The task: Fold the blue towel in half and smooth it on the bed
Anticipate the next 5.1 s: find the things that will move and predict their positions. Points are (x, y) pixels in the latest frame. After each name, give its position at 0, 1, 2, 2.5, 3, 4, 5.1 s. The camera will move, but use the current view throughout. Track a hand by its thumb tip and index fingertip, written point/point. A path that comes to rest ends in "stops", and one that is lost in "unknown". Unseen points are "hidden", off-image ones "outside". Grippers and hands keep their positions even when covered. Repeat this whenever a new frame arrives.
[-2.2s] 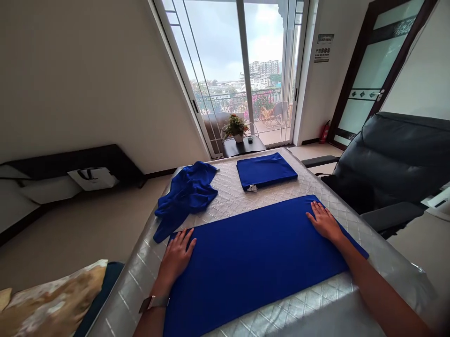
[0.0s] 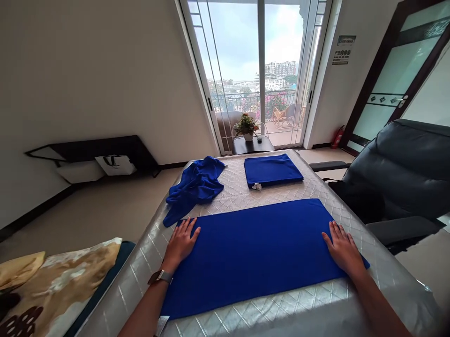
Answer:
left hand: (198, 229)/(195, 219) (191, 227)/(190, 220) (190, 226)/(189, 219) (190, 226)/(188, 219) (190, 226)/(189, 220) (185, 227)/(186, 221) (180, 225)/(182, 221)
right hand: (324, 236)/(330, 224) (251, 230)/(254, 217) (288, 211)/(290, 201) (308, 206)/(309, 198) (309, 206)/(310, 198) (206, 236)/(209, 221) (307, 207)/(309, 199)

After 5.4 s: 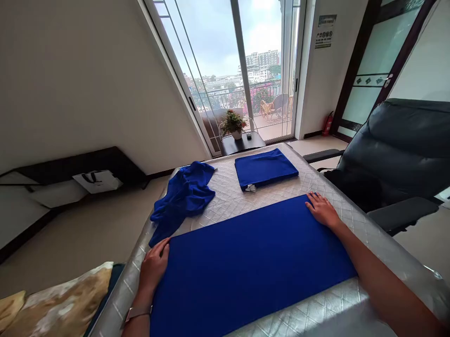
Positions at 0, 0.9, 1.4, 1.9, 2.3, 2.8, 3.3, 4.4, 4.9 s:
right hand: (307, 203)/(307, 194) (305, 203)/(306, 193) (202, 246)/(200, 231) (197, 251)/(199, 234) (257, 227)/(255, 213) (306, 204)/(306, 195) (306, 204)/(305, 195) (205, 250)/(205, 234) (252, 226)/(252, 212)

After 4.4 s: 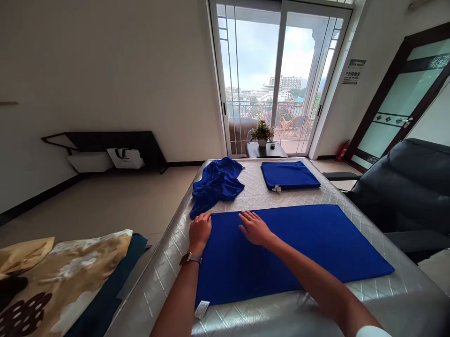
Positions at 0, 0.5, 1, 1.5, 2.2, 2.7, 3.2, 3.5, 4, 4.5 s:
blue towel: (281, 249) (281, 249) (281, 249) (288, 248) (281, 247) (284, 246) (286, 245) (284, 247) (267, 254) (239, 260)
left hand: (210, 217)/(213, 214) (210, 216)/(212, 214) (210, 216)/(210, 214) (212, 213)/(212, 215) (338, 248)/(335, 248) (390, 279)/(384, 276) (401, 275)/(399, 276) (390, 268)/(386, 262) (267, 273)/(260, 282) (196, 296)/(196, 298)
right hand: (240, 226)/(239, 214) (278, 218)/(277, 208) (329, 211)/(329, 204) (333, 204)/(329, 203) (333, 206)/(331, 203) (329, 201)/(331, 201) (335, 201)/(339, 201) (333, 195)/(334, 195) (256, 196)/(251, 193) (216, 214)/(212, 215)

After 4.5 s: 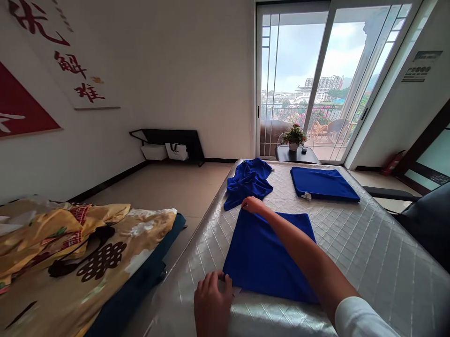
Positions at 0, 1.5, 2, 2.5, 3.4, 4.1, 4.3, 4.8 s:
blue towel: (266, 255) (401, 260) (428, 234) (413, 244) (305, 248) (329, 251) (341, 266) (349, 278)
left hand: (227, 275)/(226, 277) (279, 198)/(258, 193) (319, 201)/(298, 194) (367, 240)/(357, 231) (259, 277)/(260, 268) (262, 261)/(266, 249) (261, 264)/(266, 251) (274, 219)/(265, 215)
right hand: (245, 208)/(242, 209) (414, 203)/(412, 197) outside (370, 158)/(368, 155) (373, 306)/(364, 300) (413, 291)/(407, 274) (446, 296)/(441, 283) (437, 249)/(424, 239)

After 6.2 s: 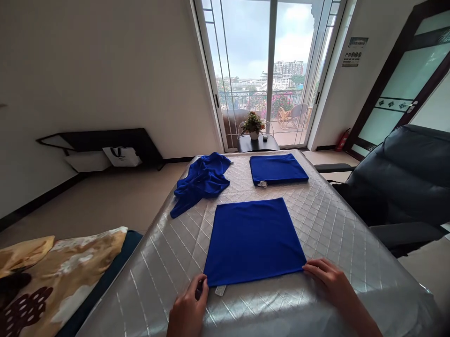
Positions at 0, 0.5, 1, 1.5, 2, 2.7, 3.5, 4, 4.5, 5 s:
left hand: (204, 283)/(207, 280) (202, 284)/(204, 283) (297, 263)/(296, 241) (242, 266)/(233, 246) (225, 282)/(208, 261) (266, 257)/(258, 236) (232, 247)/(221, 231) (229, 251)/(218, 234) (225, 248)/(215, 235) (228, 241)/(215, 228)
right hand: (311, 272)/(300, 270) (293, 258)/(287, 251) (288, 261)/(286, 242) (286, 259)/(287, 240) (289, 260)/(289, 243) (277, 234)/(280, 220) (279, 234)/(281, 220) (280, 231)/(282, 218) (273, 212)/(275, 202) (274, 210)/(276, 201)

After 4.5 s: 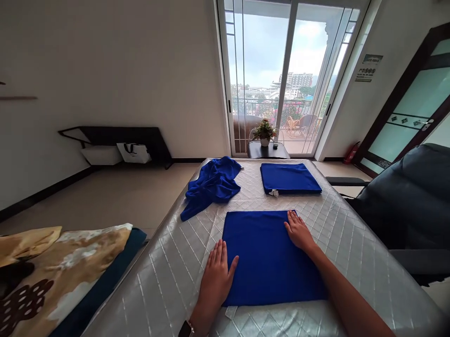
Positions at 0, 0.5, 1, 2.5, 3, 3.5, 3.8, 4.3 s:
left hand: (236, 257)/(226, 241) (239, 249)/(226, 234) (296, 223)/(290, 213) (238, 223)/(230, 212) (237, 223)/(229, 212) (284, 228)/(285, 222) (291, 219)/(288, 211) (249, 219)/(243, 209)

